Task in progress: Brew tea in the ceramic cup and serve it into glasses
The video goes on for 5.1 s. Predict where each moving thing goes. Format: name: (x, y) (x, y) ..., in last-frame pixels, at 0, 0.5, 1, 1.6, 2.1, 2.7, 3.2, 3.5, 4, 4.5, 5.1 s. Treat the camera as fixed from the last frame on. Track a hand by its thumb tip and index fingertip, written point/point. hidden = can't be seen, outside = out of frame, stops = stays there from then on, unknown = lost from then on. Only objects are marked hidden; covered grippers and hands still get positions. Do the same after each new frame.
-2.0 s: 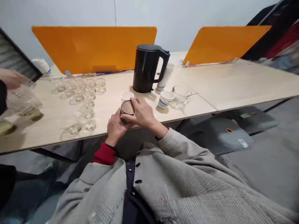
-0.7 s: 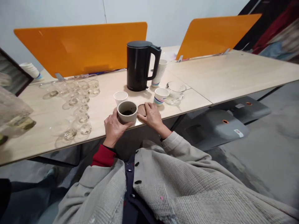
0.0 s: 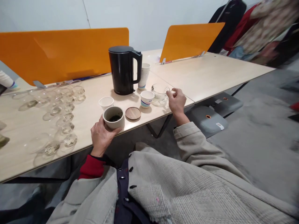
long gold spoon: (165, 93) (166, 88) (161, 91) (161, 91) (160, 89) (162, 87) (165, 87) (165, 85) (165, 87) (166, 89) (166, 91)
right hand: (167, 90)/(170, 91) (173, 81)/(170, 87) (166, 83)/(165, 89) (165, 84)/(163, 89) (164, 83)/(162, 88) (169, 81)/(166, 86) (170, 82)/(167, 86) (173, 78)/(169, 84) (171, 80)/(168, 87) (169, 86)/(166, 89) (170, 88)/(169, 89)

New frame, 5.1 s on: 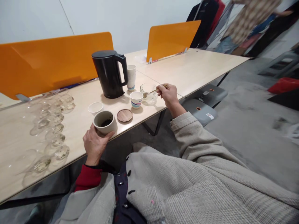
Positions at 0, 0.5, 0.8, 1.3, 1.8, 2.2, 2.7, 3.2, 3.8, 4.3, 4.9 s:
long gold spoon: (154, 91) (155, 91) (156, 91) (158, 85) (125, 98) (112, 118) (110, 93) (103, 103) (128, 84) (152, 92) (154, 93)
right hand: (157, 87)/(157, 88) (165, 88)/(163, 88) (165, 87)/(165, 88) (168, 78)/(168, 84) (132, 84)/(134, 92) (106, 109)/(113, 113) (112, 85)/(115, 91) (101, 101)/(103, 103) (135, 77)/(135, 82) (157, 87)/(157, 88) (161, 88)/(163, 88)

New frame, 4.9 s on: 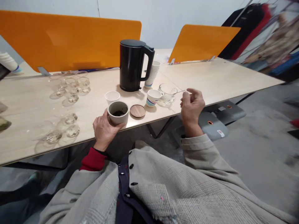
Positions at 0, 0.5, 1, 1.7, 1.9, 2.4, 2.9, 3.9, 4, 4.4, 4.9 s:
grey ceramic tea canister: (118, 114) (118, 114) (118, 115) (116, 119) (115, 119) (114, 118) (117, 118) (110, 88) (110, 89) (108, 86) (108, 86)
round wooden lid: (137, 111) (135, 111) (137, 107) (114, 111) (114, 111) (114, 110) (117, 111) (110, 81) stops
left hand: (122, 123)/(109, 111) (122, 123)/(108, 110) (123, 123)/(109, 111) (124, 124)/(110, 112) (124, 124)/(111, 112) (122, 123)/(110, 112) (123, 124)/(111, 112) (128, 131)/(116, 114) (128, 131)/(116, 115) (125, 128)/(116, 115) (123, 127)/(115, 115)
right hand: (185, 90)/(185, 90) (130, 114)/(131, 104) (130, 109)/(133, 99) (107, 119)/(106, 104) (106, 120)/(106, 106) (110, 125)/(105, 105) (114, 123)/(114, 101) (108, 87)/(109, 76) (108, 89)/(108, 77) (113, 82)/(115, 69) unknown

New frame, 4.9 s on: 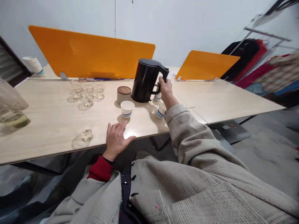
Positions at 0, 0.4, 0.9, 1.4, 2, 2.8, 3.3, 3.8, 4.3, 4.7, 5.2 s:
black electric kettle: (147, 82) (147, 84) (150, 91) (156, 99) (162, 112) (161, 113) (158, 111) stops
left hand: (133, 135)/(127, 122) (133, 135)/(126, 122) (133, 134)/(127, 121) (134, 134)/(128, 121) (157, 139)/(140, 114) (172, 133)/(152, 120) (167, 128)/(150, 118) stops

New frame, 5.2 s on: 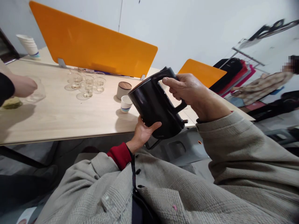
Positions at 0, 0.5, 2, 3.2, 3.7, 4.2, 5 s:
black electric kettle: (156, 107) (158, 104) (148, 87) hidden (142, 79) stops
left hand: (163, 122)/(149, 115) (162, 123)/(147, 110) (128, 110)/(126, 107) (126, 113)/(125, 99) (118, 97)/(111, 83) (120, 95)/(118, 85) unknown
right hand: (158, 79)/(171, 85) (178, 77)/(187, 90) (165, 77)/(160, 80) unknown

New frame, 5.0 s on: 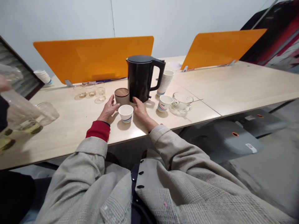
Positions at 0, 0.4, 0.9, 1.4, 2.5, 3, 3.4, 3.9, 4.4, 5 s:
right hand: (134, 106)/(131, 98) (133, 115)/(132, 111) stops

